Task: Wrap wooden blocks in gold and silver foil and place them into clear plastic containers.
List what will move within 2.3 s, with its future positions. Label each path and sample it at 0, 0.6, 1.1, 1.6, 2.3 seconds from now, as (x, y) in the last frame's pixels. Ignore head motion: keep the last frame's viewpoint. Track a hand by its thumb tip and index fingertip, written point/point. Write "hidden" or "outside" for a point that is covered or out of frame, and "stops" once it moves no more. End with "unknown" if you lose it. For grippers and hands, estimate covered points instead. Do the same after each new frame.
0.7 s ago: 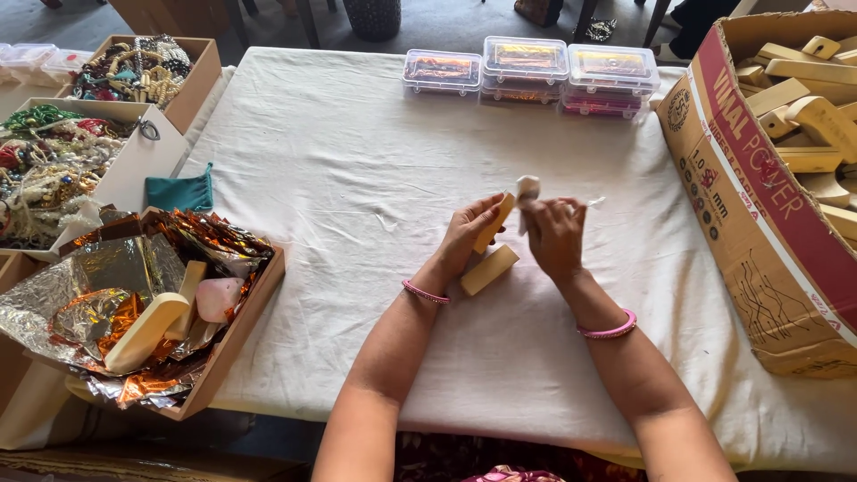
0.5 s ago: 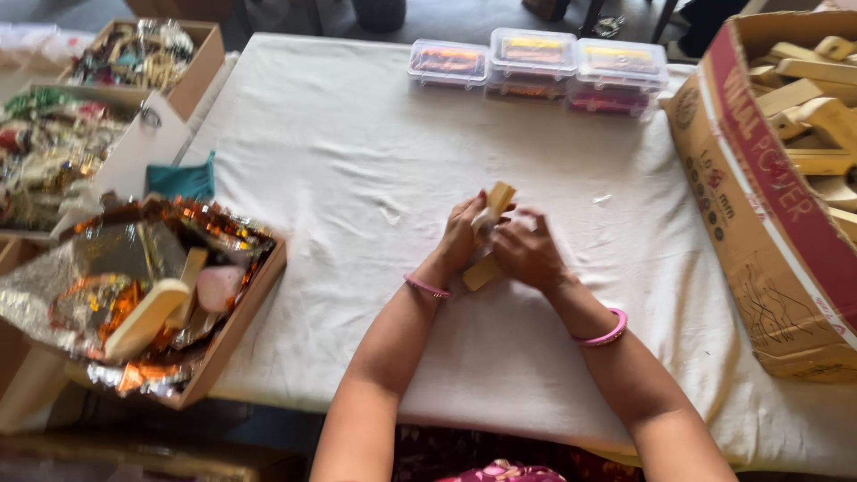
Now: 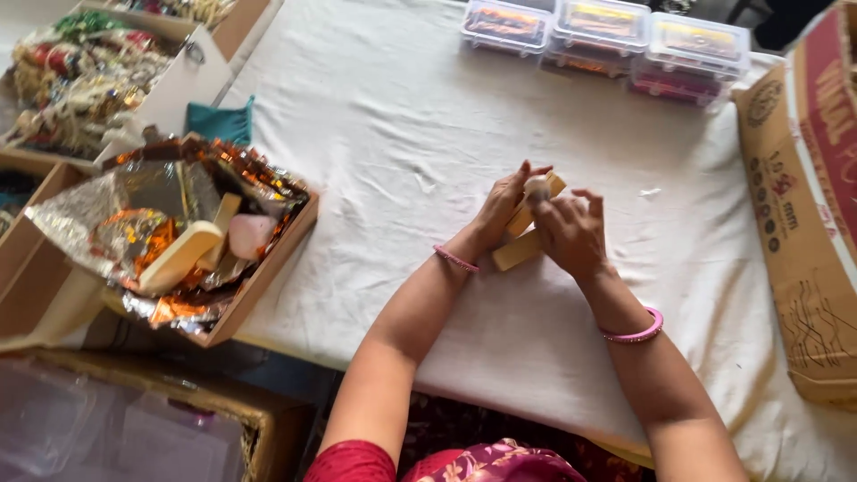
light wooden block: (534, 204) (540, 199) (512, 174) (524, 186) (521, 207)
light wooden block: (518, 250) (518, 250) (521, 245) (575, 191) hidden
small white cloth wad: (538, 193) (581, 172) (543, 210) (587, 172) (548, 172)
left hand: (527, 168)/(550, 169) (541, 178)/(556, 160) (510, 152)/(516, 136) (526, 167)/(530, 161) (504, 159)/(552, 170)
right hand: (532, 210)/(534, 201) (574, 190)/(576, 180) (545, 225)/(540, 220) (576, 182)/(590, 171) (534, 215)/(554, 167)

